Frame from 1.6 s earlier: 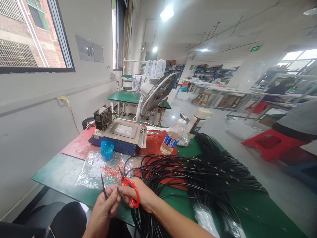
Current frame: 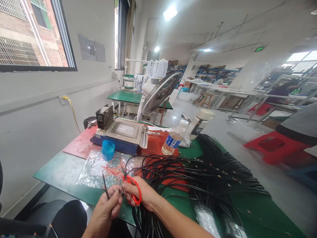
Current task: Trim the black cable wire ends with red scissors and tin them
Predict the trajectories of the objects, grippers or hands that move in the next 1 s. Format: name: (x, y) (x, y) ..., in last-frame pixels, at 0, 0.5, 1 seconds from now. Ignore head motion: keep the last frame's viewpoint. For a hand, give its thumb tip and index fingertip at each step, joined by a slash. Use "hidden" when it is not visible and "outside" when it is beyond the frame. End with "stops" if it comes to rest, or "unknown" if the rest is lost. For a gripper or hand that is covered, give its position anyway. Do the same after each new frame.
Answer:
red-handled scissors: (132, 186) (122, 198) (111, 200)
black cable: (123, 194) (115, 195) (109, 193)
black cable: (106, 188) (100, 190) (94, 193)
left hand: (119, 188)/(121, 200) (115, 186)/(116, 184) (103, 184)/(108, 182)
right hand: (123, 183)/(127, 196) (120, 197)/(118, 196) (113, 197)/(111, 194)

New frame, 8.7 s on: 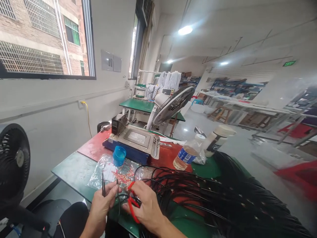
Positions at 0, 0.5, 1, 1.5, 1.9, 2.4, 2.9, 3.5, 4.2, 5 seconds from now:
red-handled scissors: (132, 202) (136, 202) (137, 203) (136, 203) (136, 203) (151, 186) (135, 214) (234, 194) (151, 188) (135, 203)
black cable: (119, 197) (119, 196) (118, 197) (119, 197) (120, 198) (130, 197) (125, 198) (193, 193) hidden hidden
black cable: hidden hidden hidden hidden hidden hidden hidden (123, 197) (132, 197) (122, 200)
black cable: (104, 187) (106, 190) (105, 190) (105, 191) (108, 193) (107, 193) (107, 193) (100, 193) (116, 193) (109, 187)
left hand: (118, 185)/(119, 183) (119, 189)/(119, 185) (118, 189)/(119, 184) (119, 190)/(119, 185) (122, 191)/(121, 186) (124, 193)/(122, 189) (126, 193)/(123, 192) (102, 182)/(105, 186) (121, 196)/(121, 198) (120, 185)/(119, 184)
right hand: (124, 201)/(126, 194) (127, 200)/(128, 212) (128, 200)/(130, 214) (128, 202)/(130, 215) (128, 201)/(129, 215) (142, 180)/(142, 188) (124, 210)/(131, 217) (220, 182)/(220, 186) (142, 187)/(140, 188) (127, 203)/(140, 205)

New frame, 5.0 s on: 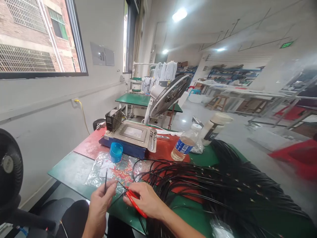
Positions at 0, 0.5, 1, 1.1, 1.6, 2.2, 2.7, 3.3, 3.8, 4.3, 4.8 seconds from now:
red-handled scissors: (132, 199) (133, 197) (139, 189) (139, 189) (137, 194) (139, 191) (137, 193) stops
black cable: (119, 197) (120, 195) (129, 196) (131, 197) (129, 200) (132, 200) (128, 199) stops
black cable: (105, 185) (109, 183) (116, 186) (118, 188) stops
left hand: (116, 183)/(116, 182) (119, 182)/(118, 181) (124, 188)/(125, 184) (126, 191)/(127, 187) (126, 190)/(126, 194) (126, 191)/(127, 200) (124, 189)/(125, 201) (124, 190)/(126, 201) (126, 192)/(128, 199) (124, 191)/(125, 204) (125, 191)/(127, 202)
right hand: (125, 199)/(137, 200) (127, 196)/(139, 200) (128, 183)/(133, 196) (130, 181)/(132, 197) (125, 192)/(131, 201) (129, 183)/(132, 199) (126, 190)/(131, 201) (129, 186)/(131, 200) (128, 187)/(132, 202) (128, 188)/(131, 203) (128, 185)/(131, 200)

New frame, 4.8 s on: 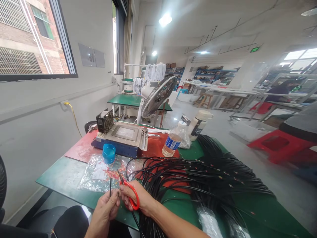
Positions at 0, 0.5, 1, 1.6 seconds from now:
red-handled scissors: (129, 191) (114, 204) (112, 181) (114, 152)
black cable: (122, 197) (109, 195) (110, 187) (120, 171)
black cable: (110, 188) (102, 186) (98, 182) (103, 177)
left hand: (118, 190)/(120, 201) (108, 188)/(111, 188) (99, 180)/(103, 179) (100, 179)/(103, 181)
right hand: (120, 184)/(124, 199) (113, 202)/(110, 200) (109, 177)/(107, 175) (110, 148)/(114, 153)

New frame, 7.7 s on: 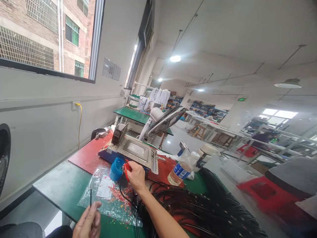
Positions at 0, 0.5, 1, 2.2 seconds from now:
red-handled scissors: (127, 171) (129, 218) (127, 237) (134, 228)
black cable: (122, 188) (123, 213) (129, 210) (115, 223)
black cable: hidden (106, 208) hidden (100, 214)
right hand: (126, 165)/(128, 173) (130, 215)/(128, 214) (129, 235)/(127, 235) (126, 223)/outside

